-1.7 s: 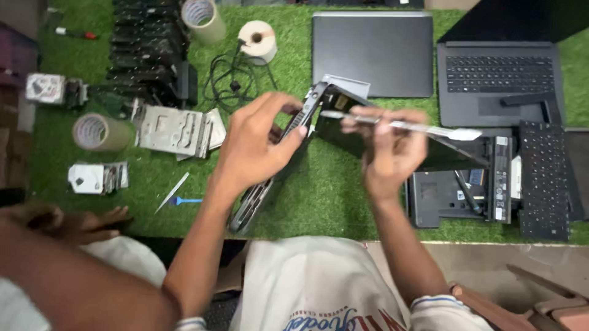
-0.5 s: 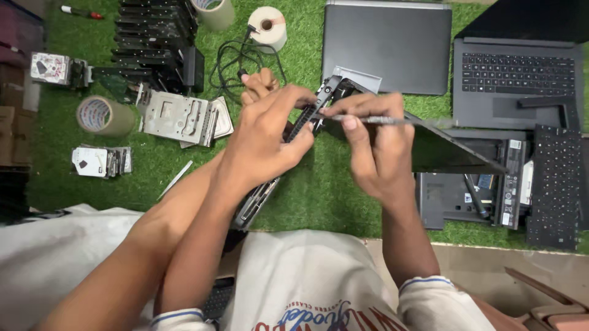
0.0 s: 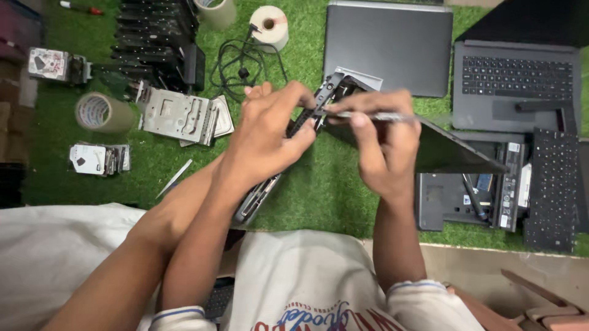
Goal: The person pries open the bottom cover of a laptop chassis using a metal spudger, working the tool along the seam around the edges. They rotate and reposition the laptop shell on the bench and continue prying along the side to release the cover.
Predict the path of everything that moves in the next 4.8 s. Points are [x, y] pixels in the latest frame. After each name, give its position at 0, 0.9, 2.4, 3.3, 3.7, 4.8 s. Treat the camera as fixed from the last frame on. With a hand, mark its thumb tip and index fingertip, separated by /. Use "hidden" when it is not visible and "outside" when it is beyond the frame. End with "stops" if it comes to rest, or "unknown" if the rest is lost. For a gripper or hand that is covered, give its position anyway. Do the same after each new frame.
black Dell laptop shell with screen: [336, 131] [338, 132] [346, 139] [324, 158] [328, 150] [323, 149]
metal spudger: [385, 117] [395, 133] [354, 213] [340, 229] [338, 226] [327, 203]
left hand: [310, 126]/[305, 106] [314, 127]/[304, 110] [322, 130]/[311, 99] [260, 227]/[246, 213] [260, 217]/[249, 206] [263, 219]/[251, 204]
right hand: [355, 110]/[360, 109] [383, 127]/[388, 120] [337, 210]/[341, 202] [329, 229]/[332, 221] [318, 219]/[324, 211] [295, 198]/[297, 197]

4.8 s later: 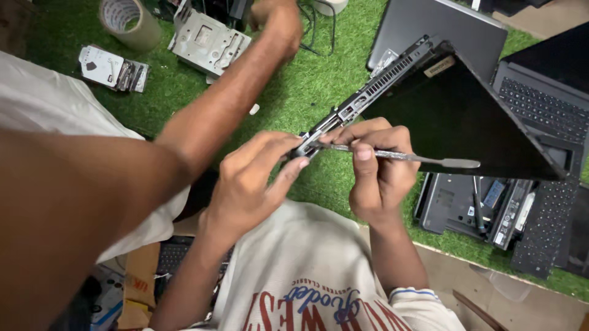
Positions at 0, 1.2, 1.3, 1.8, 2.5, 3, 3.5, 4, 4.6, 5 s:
black Dell laptop shell with screen: [400, 101] [417, 89] [420, 91] [419, 81] [461, 41] [425, 59] [345, 95] [349, 107] stops
metal spudger: [396, 155] [463, 209] [372, 200] [319, 134] [393, 48] [588, 66] [399, 180] [436, 188] [448, 132] [452, 130]
left hand: [301, 162]/[297, 141] [295, 136]/[298, 114] [292, 141]/[308, 118] [297, 115]/[314, 85] [366, 87]/[362, 41] [355, 72]/[347, 62] [359, 53]/[375, 31] [365, 78]/[369, 59] [387, 76]/[375, 54] [383, 79]/[378, 50]
right hand: [361, 141]/[358, 143] [455, 185]/[449, 190] [353, 186]/[365, 187] [296, 134]/[325, 118] [386, 49]/[406, 54] [569, 79]/[580, 78] [387, 172]/[382, 180] [430, 179]/[418, 177] [448, 128]/[447, 119] [454, 125]/[453, 116]

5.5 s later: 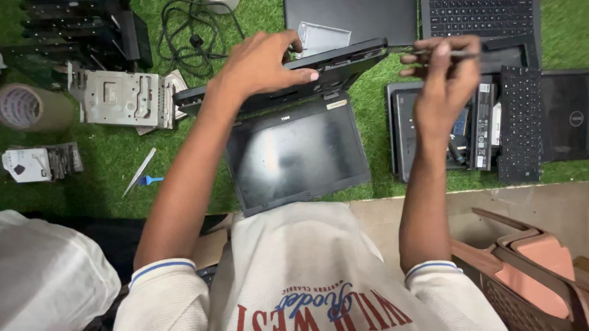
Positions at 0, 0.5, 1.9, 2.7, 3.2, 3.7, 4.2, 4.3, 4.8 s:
black Dell laptop shell with screen: [290, 117] [291, 114] [293, 111] [293, 111] [296, 108] [295, 107] stops
metal spudger: [440, 53] [440, 53] [449, 93] [409, 116] [400, 121] [417, 128] [417, 122] stops
small dark plastic strip: hidden hidden [299, 130] [210, 159] [201, 147] stops
left hand: [311, 80]/[295, 49] [308, 70]/[295, 37] [279, 145]/[277, 134] [217, 159]/[210, 155] [280, 87]/[286, 66] [280, 76]/[288, 61] [279, 77]/[286, 62] [280, 76]/[285, 62] [283, 70]/[284, 61]
right hand: [445, 41]/[435, 46] [435, 42]/[435, 44] [440, 84]/[441, 84] [398, 110]/[400, 108] [392, 116]/[393, 114] [410, 121]/[412, 121] [409, 116]/[412, 115] stops

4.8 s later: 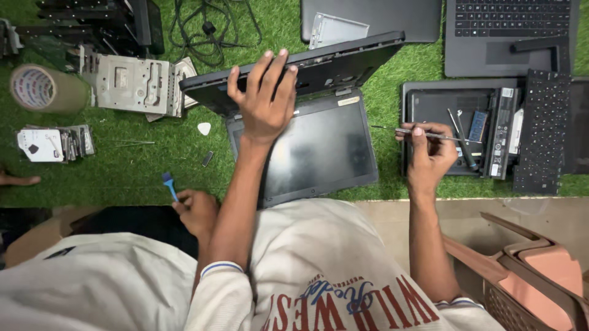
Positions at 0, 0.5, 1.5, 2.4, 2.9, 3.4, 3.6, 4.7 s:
black Dell laptop shell with screen: [302, 109] [303, 108] [297, 106] [298, 105] [325, 82] [354, 81] [362, 77] [368, 76]
metal spudger: [427, 134] [425, 134] [379, 127] [331, 44] [464, 42] [456, 69] [452, 84] [483, 136]
small dark plastic strip: hidden hidden [195, 122] hidden hidden hidden [268, 133] [268, 133]
left hand: [293, 77]/[294, 68] [295, 73]/[294, 73] [201, 111]/[188, 103] [237, 79]/[207, 62] [355, 10]/outside [420, 36]/outside [382, 38]/[385, 2] [364, 91]/[350, 47]
right hand: [418, 128]/[420, 127] [415, 127]/[418, 126] [363, 125]/[362, 125] [315, 68]/[326, 43] [434, 21]/[442, 25] [460, 37]/[454, 23] [463, 40]/[456, 21] [507, 153]/[484, 124]

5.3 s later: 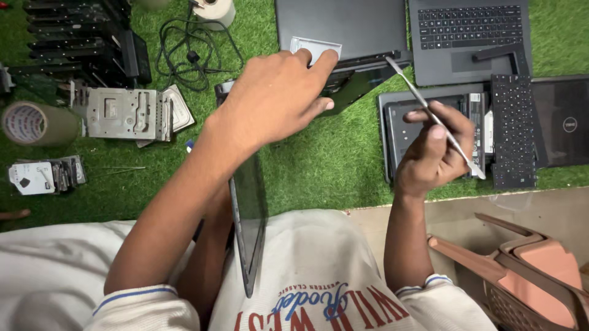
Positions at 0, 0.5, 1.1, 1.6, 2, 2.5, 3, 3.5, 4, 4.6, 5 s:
black Dell laptop shell with screen: [336, 92] [334, 93] [338, 87] [291, 109] [263, 93] [287, 98] [289, 101] [286, 97] [281, 97] [282, 100] [286, 99]
metal spudger: [435, 119] [434, 126] [401, 23] [385, 23] [425, 27] [455, 94] [456, 2] [490, 77] [373, 122] [371, 31] [380, 58]
left hand: [330, 104]/[320, 59] [331, 102]/[321, 60] [334, 102]/[322, 63] [337, 118]/[348, 62] [334, 133]/[349, 64] [433, 280]/[440, 234] [392, 123]/[397, 106] [389, 114]/[391, 99] [387, 110]/[388, 73] [383, 127]/[389, 109] [389, 129]/[394, 110]
right hand: [442, 129]/[439, 110] [437, 129]/[434, 113] outside outside/[377, 12] outside/[437, 0] [464, 93]/[453, 87] outside [482, 66]/[470, 62] [367, 113]/[369, 108] [383, 15]/[378, 24] [381, 43]/[384, 48]

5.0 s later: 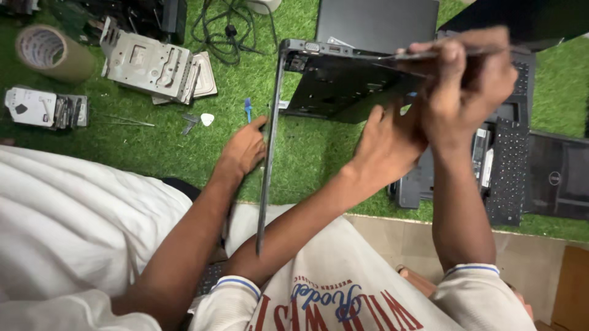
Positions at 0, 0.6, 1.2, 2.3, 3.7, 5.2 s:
metal spudger: [442, 54] [410, 18] [453, 55] [462, 36] [492, 71] [448, 100]
left hand: [409, 140]/[418, 123] [409, 137]/[420, 118] [407, 142]/[419, 124] [405, 140]/[422, 109] [408, 137]/[417, 125] [419, 135]/[423, 113]
right hand: [450, 39]/[446, 48] outside [448, 43]/[443, 57] [453, 32]/[448, 43] [518, 66]/[500, 72] [447, 91]/[450, 90]

